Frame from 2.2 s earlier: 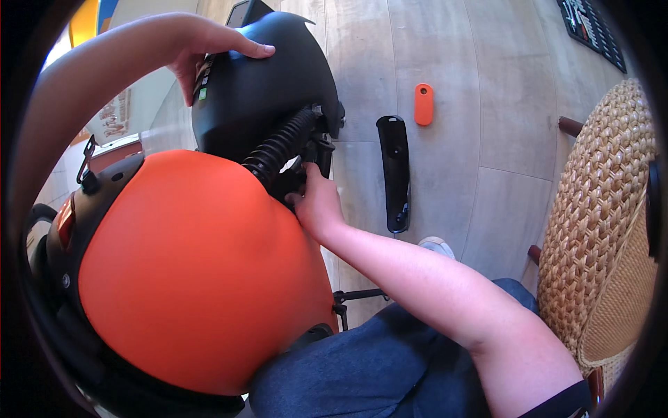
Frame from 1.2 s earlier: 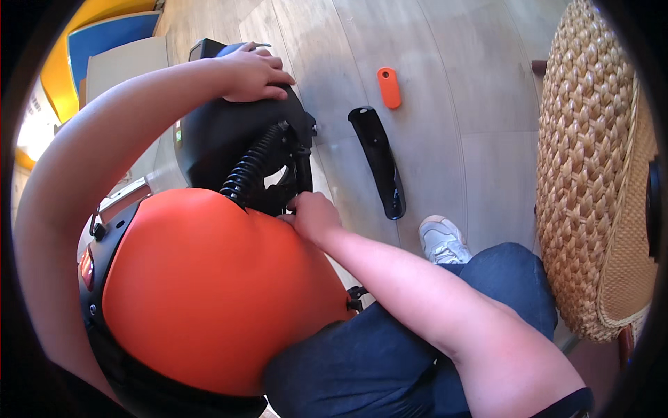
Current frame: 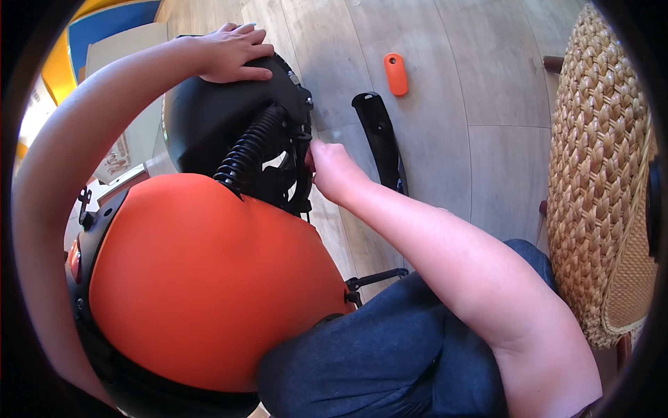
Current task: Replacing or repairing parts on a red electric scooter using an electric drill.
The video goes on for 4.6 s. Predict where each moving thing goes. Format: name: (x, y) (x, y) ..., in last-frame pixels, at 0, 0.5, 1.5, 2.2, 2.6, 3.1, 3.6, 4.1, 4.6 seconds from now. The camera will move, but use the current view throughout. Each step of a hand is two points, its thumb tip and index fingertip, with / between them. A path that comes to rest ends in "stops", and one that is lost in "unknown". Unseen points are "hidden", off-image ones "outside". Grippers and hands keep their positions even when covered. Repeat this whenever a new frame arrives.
right hand: (315, 168)/(312, 165) (295, 178)/(293, 171) (295, 179)/(295, 173) (291, 178)/(288, 176) stops

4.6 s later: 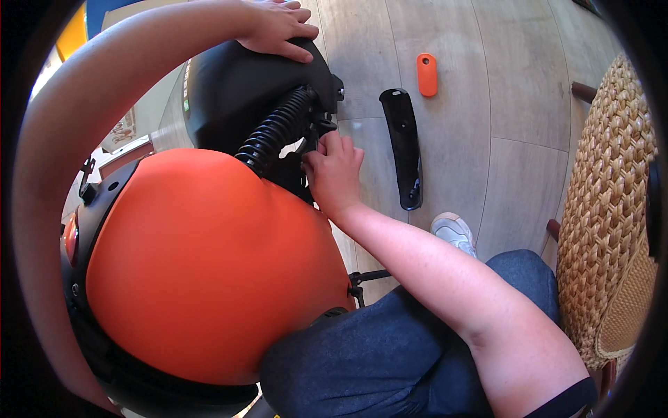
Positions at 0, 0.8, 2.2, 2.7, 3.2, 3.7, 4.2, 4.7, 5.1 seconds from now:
right hand: (309, 165)/(310, 165) (310, 164)/(311, 165) (315, 188)/(313, 192) (317, 170)/(321, 164) (317, 161)/(312, 154) (310, 166)/(311, 162) (312, 164)/(313, 158) (314, 162)/(311, 157) (314, 166)/(308, 164)

